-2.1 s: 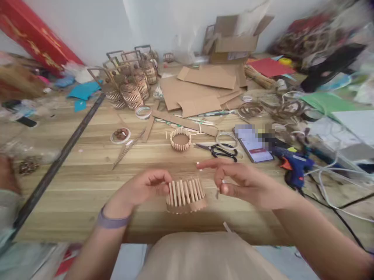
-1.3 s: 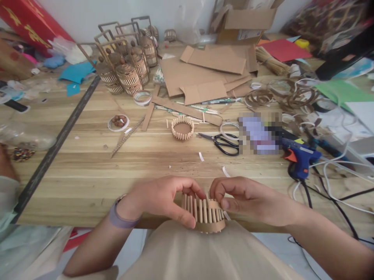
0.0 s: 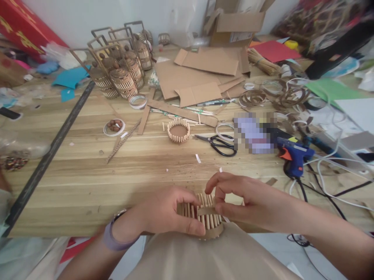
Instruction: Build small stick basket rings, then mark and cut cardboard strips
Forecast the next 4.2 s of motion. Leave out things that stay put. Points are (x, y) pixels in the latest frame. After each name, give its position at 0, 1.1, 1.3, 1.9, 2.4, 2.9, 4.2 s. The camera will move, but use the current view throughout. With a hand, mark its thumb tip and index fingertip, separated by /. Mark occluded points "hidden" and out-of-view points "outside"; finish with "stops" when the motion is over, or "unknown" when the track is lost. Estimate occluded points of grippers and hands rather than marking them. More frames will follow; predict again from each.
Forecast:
round stick basket with cardboard base: (202, 216) (204, 218) (204, 217) (205, 219) (206, 222) (208, 223) (204, 210)
thin brown cardboard strip: (212, 210) (237, 200) (234, 198) (227, 209) (223, 212) (222, 203) (221, 205)
left hand: (210, 236)/(202, 221) (216, 217)/(190, 228) (217, 217)/(189, 229) (215, 221)/(195, 235) (219, 226)/(192, 239) (216, 235)/(196, 245) (204, 213)/(192, 227)
right hand: (212, 206)/(225, 213) (213, 206)/(221, 213) (214, 202)/(220, 209) (221, 215)/(222, 204) (219, 206)/(224, 209) (219, 214)/(213, 211) (221, 199)/(211, 189)

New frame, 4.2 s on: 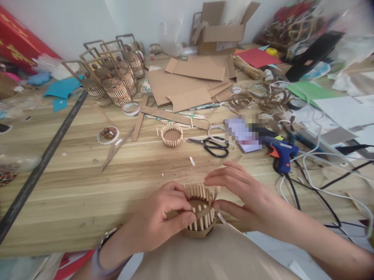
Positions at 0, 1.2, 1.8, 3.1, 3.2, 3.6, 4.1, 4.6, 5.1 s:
round stick basket with cardboard base: (197, 211) (194, 218) (193, 208) (196, 211) (195, 209) (194, 200) (197, 205) (196, 203) (193, 201)
thin brown cardboard strip: (213, 205) (214, 208) (234, 200) (226, 201) (226, 201) (222, 200) (217, 199) (212, 201) (207, 200)
left hand: (197, 214)/(187, 230) (194, 227)/(187, 237) (208, 219)/(202, 219) (205, 222)/(193, 232) (205, 219)/(195, 228) (202, 206)/(196, 220) (204, 219)/(191, 231) (210, 217)/(205, 223) (205, 207)/(192, 220)
right hand: (213, 199)/(204, 190) (210, 202)/(206, 211) (208, 198)/(206, 210) (212, 202)/(207, 213) (211, 200)/(207, 212) (211, 200)/(205, 199) (214, 196)/(204, 200) (211, 198)/(206, 210) (215, 201)/(205, 203)

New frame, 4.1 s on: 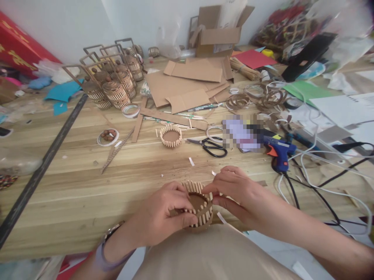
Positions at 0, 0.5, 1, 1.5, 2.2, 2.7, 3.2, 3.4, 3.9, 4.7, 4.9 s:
round stick basket with cardboard base: (196, 205) (194, 203) (192, 200) (194, 201) (194, 198) (192, 195) (191, 196) (195, 201) (193, 196) (194, 195) (191, 189)
thin brown cardboard strip: (215, 198) (211, 200) (205, 198) (205, 200) (202, 201) (202, 199) (202, 202) (203, 207) (200, 205) (205, 203) (201, 197)
left hand: (203, 218)/(190, 230) (209, 216)/(204, 222) (203, 205)/(191, 219) (201, 210)/(190, 222) (206, 208)/(203, 214) (201, 204)/(195, 218) (198, 207)/(193, 220) (200, 217)/(191, 229) (204, 212)/(204, 211) (199, 211)/(194, 220) (190, 202)/(189, 211)
right hand: (213, 195)/(203, 199) (210, 197)/(205, 209) (214, 200)/(203, 201) (212, 190)/(203, 196) (208, 195)/(204, 205) (214, 201)/(204, 199) (215, 191)/(210, 196) (213, 194)/(205, 197) (209, 196)/(207, 207) (217, 188)/(208, 191) (211, 183)/(203, 186)

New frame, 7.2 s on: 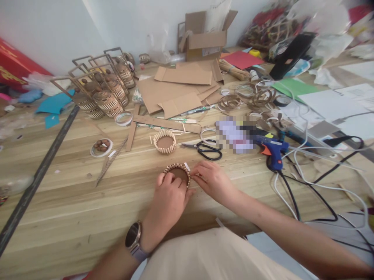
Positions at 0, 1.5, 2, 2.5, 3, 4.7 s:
round stick basket with cardboard base: (176, 178) (175, 178) (165, 180) (144, 175) (129, 153) (131, 154)
left hand: (190, 186)/(185, 190) (176, 188)/(177, 195) (169, 192)/(170, 197) (147, 185)/(149, 188) (146, 157)/(146, 149) (171, 180)/(180, 167)
right hand: (192, 174)/(191, 177) (223, 201)/(209, 193) (194, 225)/(179, 215) (226, 181)/(220, 163) (223, 153)/(218, 148) (231, 107)/(224, 112)

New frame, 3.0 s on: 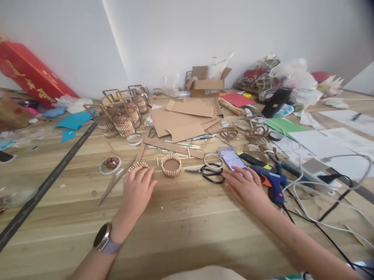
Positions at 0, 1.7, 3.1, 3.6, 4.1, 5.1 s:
thin brown cardboard strip: hidden hidden (216, 208) (203, 208) (202, 210) (197, 212)
thin roll of double-sided tape: (213, 161) (213, 161) (213, 160) (198, 194) (194, 202) (193, 228)
left hand: (153, 178)/(154, 170) (178, 204)/(187, 191) (175, 223)/(185, 221) (180, 216)/(184, 207) (180, 214)/(182, 221) (178, 241)/(179, 236)
right hand: (226, 180)/(220, 175) (231, 141)/(226, 145) (217, 168)/(216, 168) (199, 206)/(203, 214) (197, 214)/(196, 219) (176, 214)/(177, 219)

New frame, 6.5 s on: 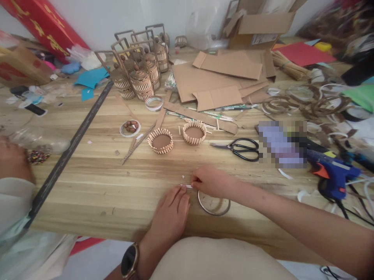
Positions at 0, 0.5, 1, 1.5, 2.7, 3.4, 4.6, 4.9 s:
thin brown cardboard strip: (219, 192) (220, 192) (223, 187) (237, 171) (229, 192) (229, 194) (223, 194) (222, 193)
thin roll of double-sided tape: (214, 200) (215, 200) (219, 199) (219, 204) (224, 210) (219, 205) (226, 211) (229, 208)
left hand: (185, 202)/(189, 195) (186, 195)/(190, 187) (186, 188)/(189, 187) (188, 194)/(190, 198) (178, 193)/(181, 196) (188, 198)/(193, 197) (187, 202)/(193, 190) (187, 201)/(193, 190)
right hand: (195, 183)/(196, 190) (200, 183)/(202, 192) (201, 185)/(202, 189) (206, 191)/(206, 197) (209, 192)/(209, 200) (201, 189)/(206, 199) (208, 187)/(204, 193) (209, 186)/(208, 193)

